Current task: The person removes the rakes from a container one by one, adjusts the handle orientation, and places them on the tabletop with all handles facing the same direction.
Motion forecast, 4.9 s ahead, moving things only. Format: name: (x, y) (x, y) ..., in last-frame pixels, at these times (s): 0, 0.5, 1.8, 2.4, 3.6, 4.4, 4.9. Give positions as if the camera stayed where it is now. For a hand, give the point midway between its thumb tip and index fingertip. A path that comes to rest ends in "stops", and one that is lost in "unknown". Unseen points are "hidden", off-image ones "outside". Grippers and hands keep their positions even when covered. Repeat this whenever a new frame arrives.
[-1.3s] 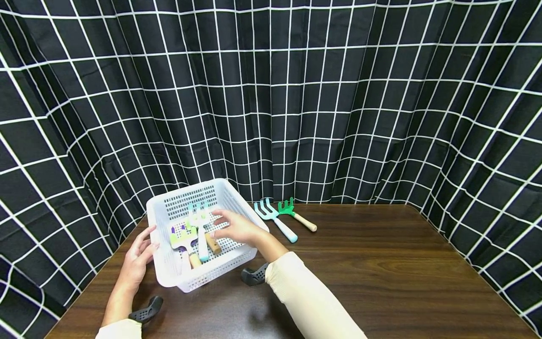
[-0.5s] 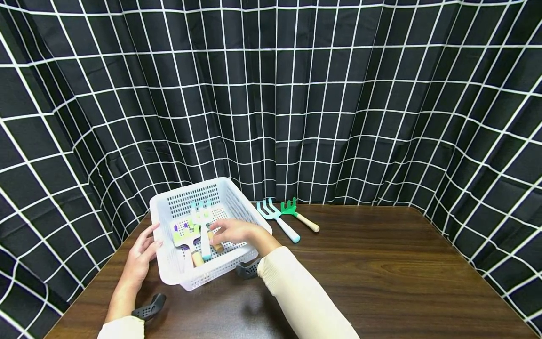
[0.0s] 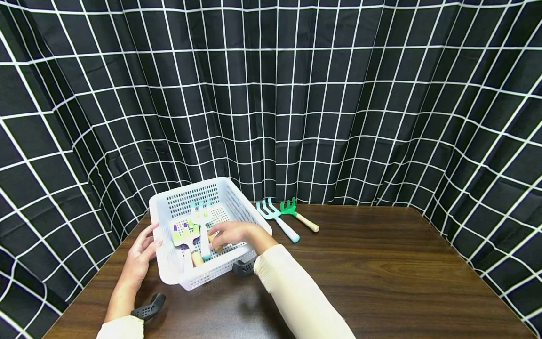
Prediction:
lime green rake with brown wooden handle: (208, 232) (207, 231) hidden (220, 218) (221, 200) (233, 208) (256, 211)
light blue rake with pale handle: (203, 230) (203, 230) (216, 226) (216, 224) (204, 225) stops
right hand: (215, 241) (213, 248) (226, 211) (234, 212) (239, 195) (261, 199) (284, 205)

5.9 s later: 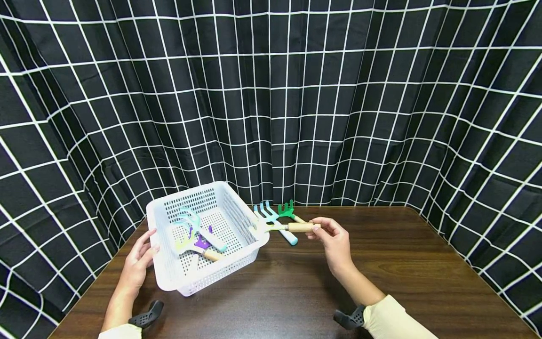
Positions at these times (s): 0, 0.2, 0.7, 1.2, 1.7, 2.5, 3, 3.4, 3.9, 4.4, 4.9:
lime green rake with brown wooden handle: (285, 227) (292, 224) (316, 220) (328, 218) (330, 219) (326, 220) (324, 217) (322, 217) stops
right hand: (318, 224) (328, 223) (349, 220) (358, 219) (360, 220) (355, 222) (351, 221) (349, 225) (346, 227) stops

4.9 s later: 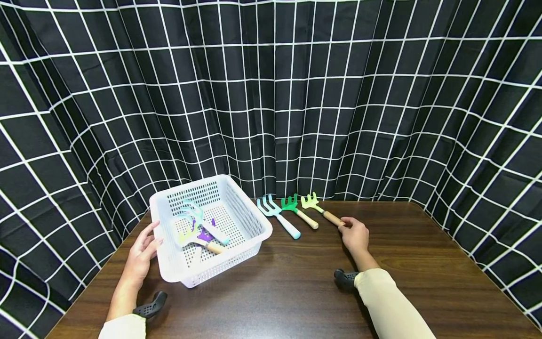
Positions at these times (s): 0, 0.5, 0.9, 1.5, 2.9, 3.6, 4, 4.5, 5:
right hand: (347, 223) (347, 223) (346, 223) (348, 218) (291, 210) (261, 214) (246, 218) (234, 218) (226, 220)

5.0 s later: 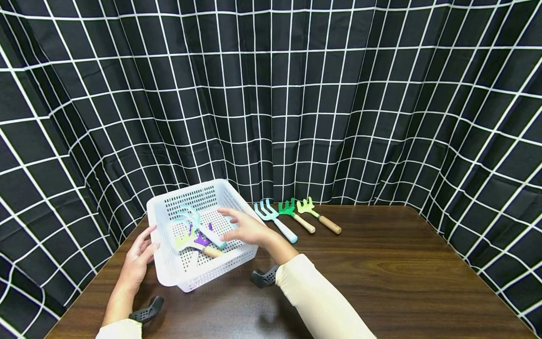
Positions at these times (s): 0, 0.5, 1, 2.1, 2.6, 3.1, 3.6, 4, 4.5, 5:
light blue rake with pale handle: (202, 228) (202, 228) (202, 228) (204, 231) (208, 220) (213, 219) (218, 218) (219, 217) (224, 211) (222, 205)
right hand: (223, 223) (216, 232) (213, 240) (210, 245) (213, 224) (221, 214) (227, 210) (229, 207) (237, 198) (245, 193)

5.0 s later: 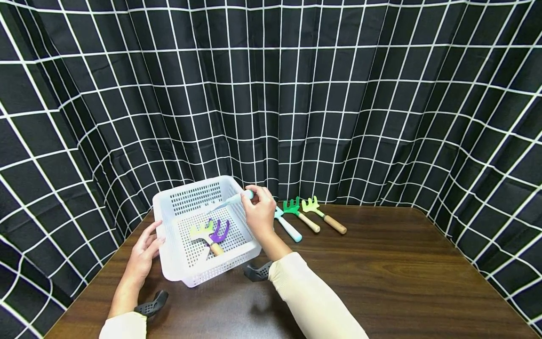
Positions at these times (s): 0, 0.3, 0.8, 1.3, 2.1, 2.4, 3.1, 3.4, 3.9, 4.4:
light blue rake with pale handle: (228, 202) (231, 201) (254, 205) (267, 211) (302, 211) (321, 212) (345, 213) (349, 212) (354, 213) (355, 215)
right hand: (250, 191) (258, 193) (278, 205) (299, 211) (340, 214) (358, 215) (380, 217) (383, 217) (388, 217) (387, 224)

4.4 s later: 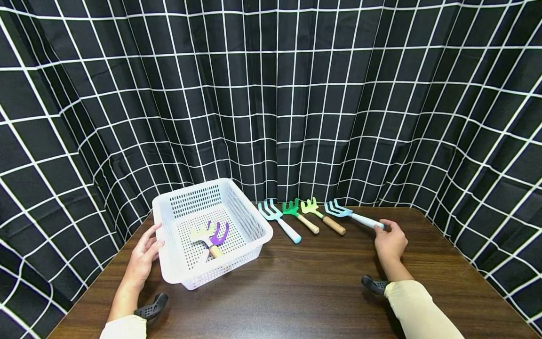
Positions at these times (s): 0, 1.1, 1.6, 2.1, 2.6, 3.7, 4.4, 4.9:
right hand: (385, 224) (379, 232) (379, 231) (380, 232) (382, 231) (365, 215) (335, 218) (315, 218)

